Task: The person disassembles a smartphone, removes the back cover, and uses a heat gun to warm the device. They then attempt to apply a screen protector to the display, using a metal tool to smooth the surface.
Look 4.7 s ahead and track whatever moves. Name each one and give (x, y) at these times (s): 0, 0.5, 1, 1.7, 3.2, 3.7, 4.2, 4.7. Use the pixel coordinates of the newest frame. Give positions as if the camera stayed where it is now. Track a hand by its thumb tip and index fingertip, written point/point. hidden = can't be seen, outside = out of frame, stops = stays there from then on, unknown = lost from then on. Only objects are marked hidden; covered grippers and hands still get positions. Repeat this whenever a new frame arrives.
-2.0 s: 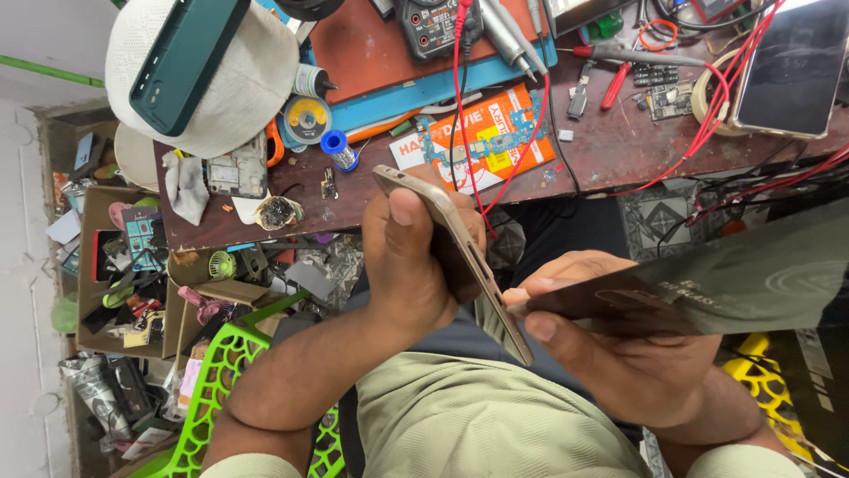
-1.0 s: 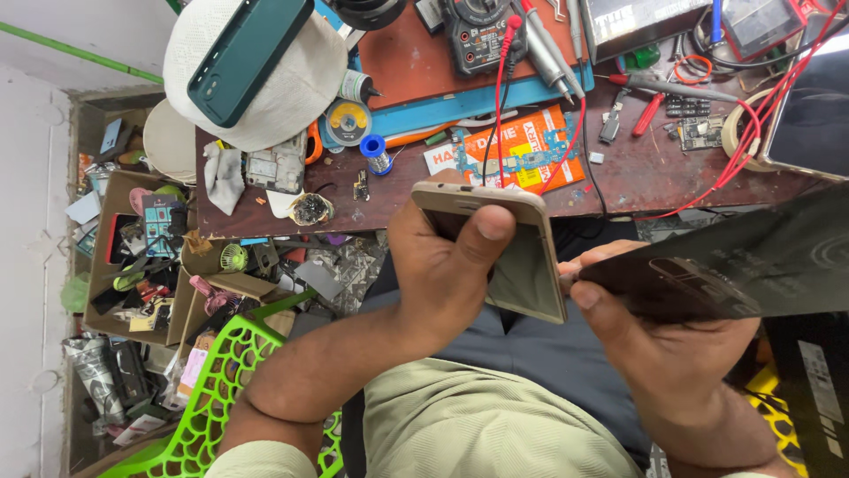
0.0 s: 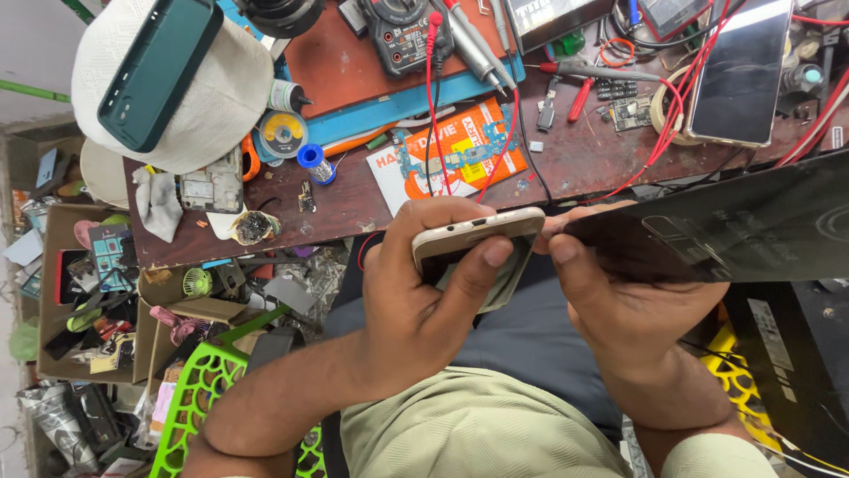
gold smartphone: (480, 255) (476, 244) (502, 275) (481, 254) (485, 228) (500, 234) (489, 232) (485, 237)
black screen protector sheet: (716, 228) (706, 247) (721, 278) (725, 250) (654, 350) (600, 354) (623, 326) (555, 242)
left hand: (499, 248)/(477, 215) (506, 248)/(470, 227) (536, 269)/(489, 253) (501, 248)/(475, 216) (506, 244)/(473, 218) (486, 247)/(483, 230) (472, 235)/(464, 225) (477, 248)/(464, 228)
right hand: (563, 233)/(594, 218) (544, 228)/(585, 211) (557, 238)/(574, 230) (556, 218)/(581, 217) (537, 233)/(544, 201) (533, 252)/(523, 207) (506, 230)/(503, 209) (501, 236)/(501, 219)

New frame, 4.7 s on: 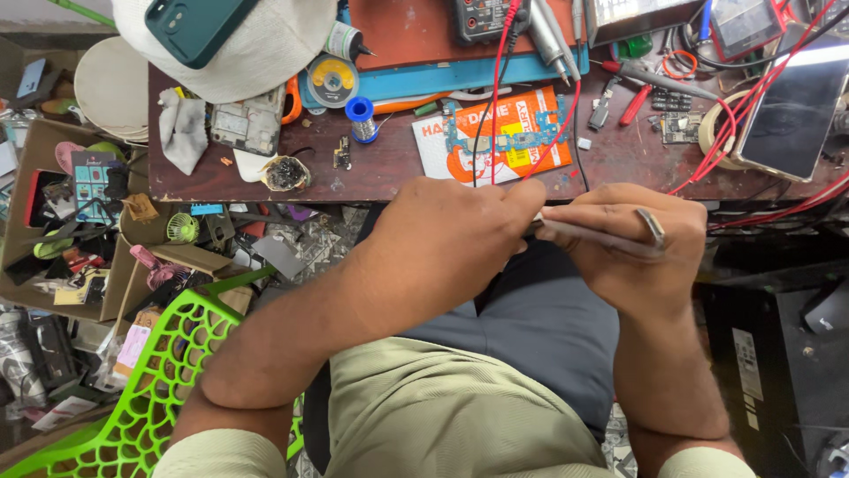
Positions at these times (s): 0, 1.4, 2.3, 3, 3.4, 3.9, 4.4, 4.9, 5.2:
gold smartphone: (535, 222) (494, 336) (496, 188) (488, 161) (483, 150) (485, 131) (465, 126) (448, 136) (447, 143)
black screen protector sheet: (604, 239) (517, 232) (592, 93) outside outside outside (658, 220) (487, 260) (514, 231)
left hand: (522, 233)/(515, 210) (506, 290)/(531, 330) (510, 147)/(524, 180) (473, 102)/(522, 134) (456, 89)/(509, 121) (470, 103)/(504, 78) (493, 147)/(454, 69) (494, 176)/(435, 87) (496, 185)/(438, 90)
right hand: (546, 225)/(554, 207) (545, 304)/(537, 278) (556, 160)/(557, 122) (541, 82)/(543, 52) (529, 46)/outside (617, 43)/(646, 11) (552, 193)/(586, 177) (514, 209)/(517, 203) (502, 199)/(509, 174)

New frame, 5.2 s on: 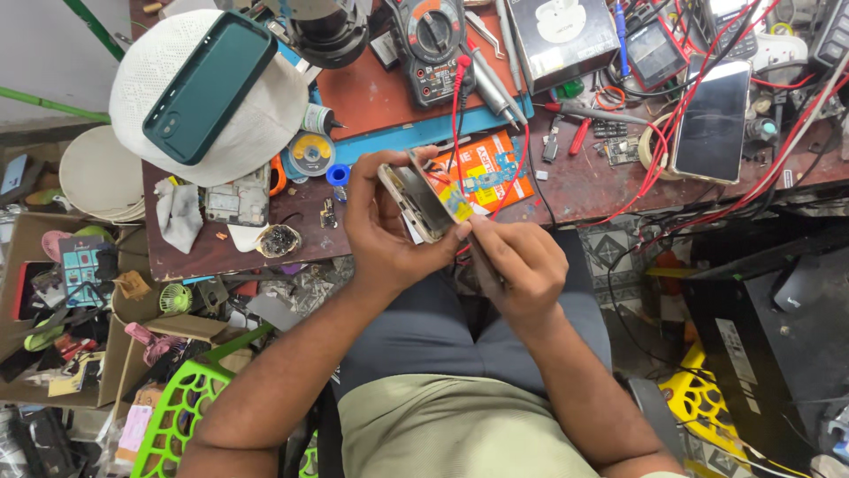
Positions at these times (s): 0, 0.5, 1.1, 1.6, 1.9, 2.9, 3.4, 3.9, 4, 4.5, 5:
gold smartphone: (418, 199) (423, 202) (447, 236) (470, 240) (470, 238) (400, 191) (445, 211) (435, 214) (423, 197) (441, 229) (466, 251)
black screen protector sheet: (486, 268) (462, 301) (511, 316) (527, 322) (514, 320) (580, 174) (612, 104) stops
curved metal tweezers: (483, 29) (483, 29) (483, 29) (483, 29) (483, 29) (483, 29) (474, 23) (593, 56) (615, 95) (649, 254) (666, 334)
left hand: (466, 228)/(404, 158) (466, 226)/(407, 154) (500, 263)/(442, 180) (496, 305)/(429, 237) (504, 300)/(424, 229) (446, 204)/(377, 153) (493, 251)/(418, 197) (485, 260)/(395, 187) (460, 244)/(375, 172) (440, 276)/(382, 218) (499, 336)/(430, 251)
right hand: (474, 237)/(476, 217) (491, 234)/(486, 215) (496, 238)/(504, 215) (508, 239)/(510, 237) (517, 237)/(516, 235) (566, 51)/(599, 7) (471, 29)/(467, 1) (586, 107)/(579, 60) (581, 158)/(583, 110) (581, 266)/(605, 240) (614, 327)/(609, 282)

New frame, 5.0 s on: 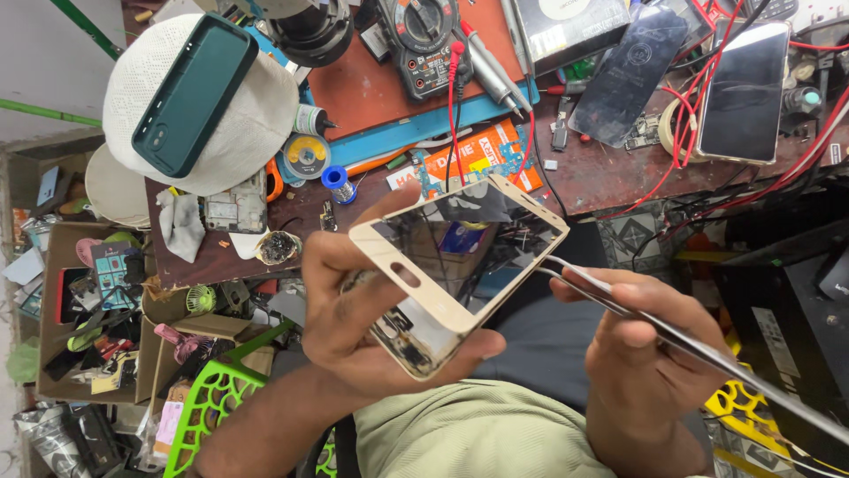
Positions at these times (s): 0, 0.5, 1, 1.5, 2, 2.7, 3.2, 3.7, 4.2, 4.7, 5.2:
gold smartphone: (458, 259) (468, 256) (476, 257) (473, 254) (464, 244) (382, 198) (390, 231) (388, 224) stops
curved metal tweezers: (690, 345) (663, 309) (668, 289) (650, 295) (610, 333) (642, 276) (561, 91) (476, 28) (490, 39) stops
small thin blade: hidden hidden hidden hidden hidden hidden hidden hidden (557, 141) (578, 134) hidden
left hand: (500, 348)/(414, 263) (518, 339)/(455, 288) (527, 324)/(463, 286) (526, 318)/(469, 270) (516, 308)/(455, 257) (303, 194)/(312, 141) (310, 173)/(351, 147) (312, 160)/(353, 144) (312, 159)/(347, 145) (324, 164)/(353, 148) (330, 167)/(354, 146)
right hand: (628, 337)/(624, 285) (569, 262)/(575, 244) (575, 241)/(575, 223) (559, 246)/(565, 226) (533, 250)/(549, 236) (639, 269)/(620, 204) (550, 120)/(539, 120) outside (534, 143)/(546, 105) (610, 138)/(560, 98) (615, 105)/(585, 82)

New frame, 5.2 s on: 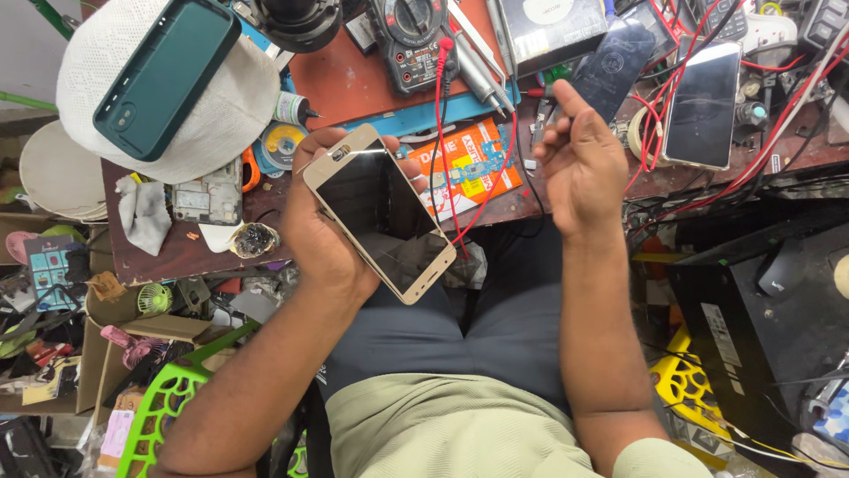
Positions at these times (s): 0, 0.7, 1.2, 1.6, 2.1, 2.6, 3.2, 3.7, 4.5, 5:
gold smartphone: (379, 214) (377, 212) (387, 203) (393, 205) (407, 208) (420, 194) (417, 190) (414, 211) (357, 298) (371, 304)
black screen protector sheet: (608, 73) (608, 73) (608, 73) (608, 73) (608, 73) (608, 73) (608, 73) (608, 73) (624, 76) (602, 276)
left hand: (316, 157)/(340, 136) (310, 155)/(337, 136) (320, 143)/(347, 128) (333, 147)/(357, 135) (351, 148)/(378, 133) (341, 131)/(384, 104) (319, 148)/(353, 130) (313, 171)/(353, 129) (222, 271)/(272, 222) (237, 320)/(289, 240)
right hand: (589, 111)/(561, 87) (615, 104)/(622, 90) (539, 170)/(547, 150) (510, 200)/(514, 193) (561, 188)/(560, 167) (548, 251)/(530, 222) (481, 252)/(488, 217) (486, 254)/(497, 232) (587, 122)/(660, 76) (630, 268)/(631, 203)

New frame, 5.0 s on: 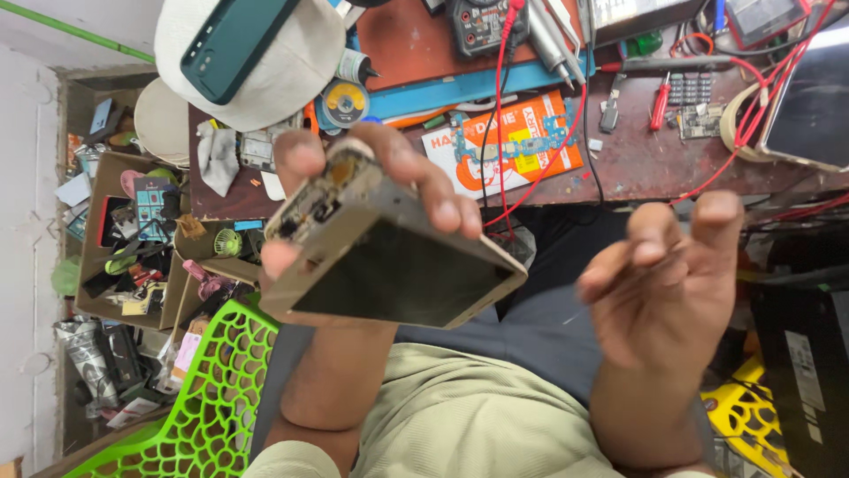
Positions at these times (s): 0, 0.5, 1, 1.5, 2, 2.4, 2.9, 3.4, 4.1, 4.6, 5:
gold smartphone: (391, 252) (403, 223) (413, 229) (436, 225) (458, 194) (424, 189) (413, 242) (405, 241) (390, 227) stops
black screen protector sheet: (650, 263) (692, 169) (673, 156) (635, 201) (623, 181) (643, 156) (663, 164) (630, 173) (623, 185) (596, 186) (629, 202)
left hand: (265, 247)/(319, 176) (293, 181)/(344, 150) (321, 217)/(358, 154) (412, 193)/(439, 133) (433, 106)/(472, 97) (362, 117)/(413, 87) (316, 247)/(314, 203) (302, 236)/(309, 196) (278, 223)/(296, 183) (287, 196)/(314, 165) (300, 185)/(325, 152)
right hand: (689, 262)/(705, 191) (543, 256)/(560, 234) (538, 255)/(564, 217) (515, 287)/(526, 244) (517, 283)/(531, 237) (523, 262)/(537, 242) (533, 238)/(539, 221) (520, 245)/(523, 226) (500, 254)/(505, 218) (492, 265)/(496, 224) (497, 274)/(501, 237)

